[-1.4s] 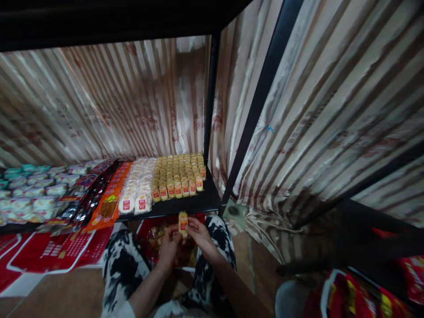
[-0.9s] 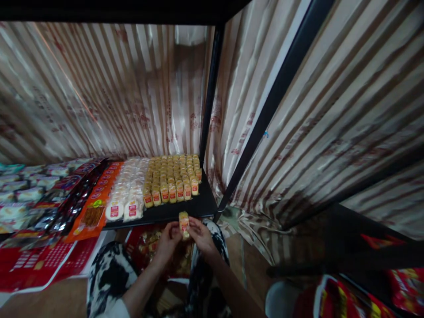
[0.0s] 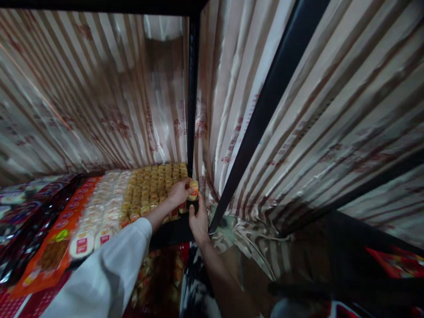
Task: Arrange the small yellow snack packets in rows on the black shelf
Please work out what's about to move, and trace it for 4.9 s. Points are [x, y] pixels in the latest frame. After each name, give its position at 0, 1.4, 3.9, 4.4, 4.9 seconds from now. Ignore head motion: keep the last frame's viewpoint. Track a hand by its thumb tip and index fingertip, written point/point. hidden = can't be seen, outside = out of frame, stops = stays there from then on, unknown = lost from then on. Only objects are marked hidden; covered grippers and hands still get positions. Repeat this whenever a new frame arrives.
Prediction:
left hand: [192, 189]/[193, 181] [186, 188]/[188, 187] [149, 272]/[149, 272] unknown
right hand: [193, 206]/[198, 192] [191, 204]/[189, 193] [155, 258]/[153, 254] unknown

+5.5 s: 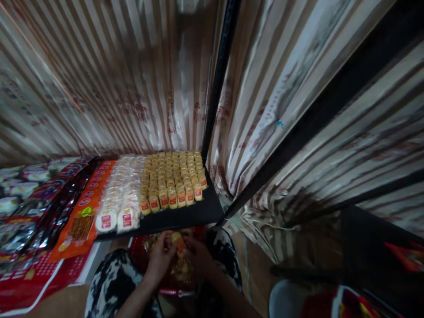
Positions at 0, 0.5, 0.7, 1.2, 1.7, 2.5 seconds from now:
small yellow snack packet: [178, 242] [205, 196] [208, 184] [205, 185] stops
left hand: [176, 244]/[173, 235] [204, 195]/[206, 187] [207, 183]/[210, 177] [204, 183]/[205, 177] [206, 182]/[207, 181] [199, 210]/[206, 207]
right hand: [185, 252]/[178, 240] [209, 205]/[211, 192] [212, 199]/[216, 186] [209, 197]/[209, 185] stops

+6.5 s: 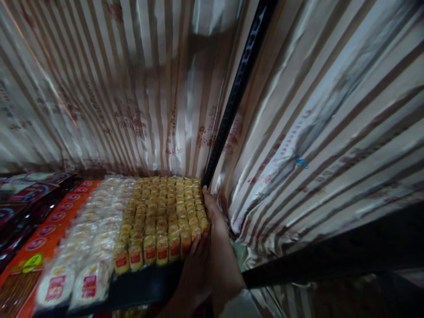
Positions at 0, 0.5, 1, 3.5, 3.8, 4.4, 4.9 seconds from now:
small yellow snack packet: hidden hidden hidden outside outside [182, 283] [205, 200]
left hand: [216, 263]/[220, 241] [213, 265]/[221, 244] [213, 268]/[216, 248] unknown
right hand: [205, 187]/[196, 189] [205, 191]/[198, 194] [221, 228]/[215, 218] outside outside [203, 268]/[191, 266] [215, 237]/[212, 223]

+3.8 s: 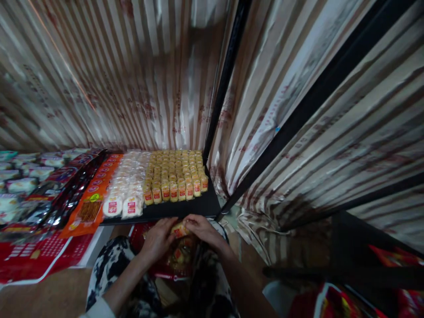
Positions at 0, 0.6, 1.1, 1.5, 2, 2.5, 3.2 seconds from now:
small yellow snack packet: [180, 230] [189, 201] [204, 159] [208, 153] [208, 156] stops
left hand: [174, 234]/[178, 219] [189, 201]/[188, 193] [205, 159]/[203, 157] [206, 152]/[207, 146] [209, 157]/[210, 156] stops
right hand: [185, 223]/[182, 226] [202, 192]/[195, 195] [210, 180]/[210, 176] [217, 163]/[214, 160] [216, 166]/[212, 165] [216, 168]/[211, 168] [214, 168]/[210, 169]

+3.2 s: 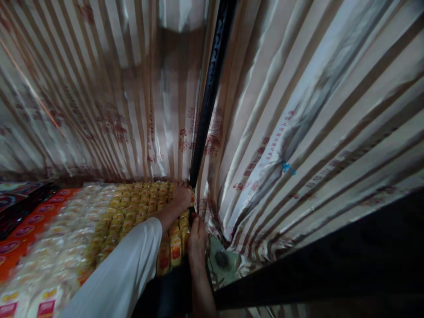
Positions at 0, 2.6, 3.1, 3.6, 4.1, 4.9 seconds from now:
small yellow snack packet: hidden outside outside outside [160, 250] [191, 195]
left hand: [190, 192]/[191, 190] outside outside outside [158, 269]/[159, 247] [191, 198]/[192, 193]

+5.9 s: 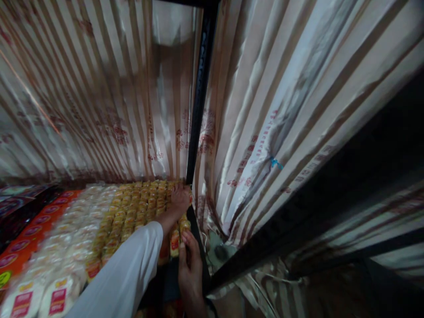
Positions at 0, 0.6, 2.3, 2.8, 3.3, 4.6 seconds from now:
small yellow snack packet: hidden hidden hidden hidden outside [171, 231]

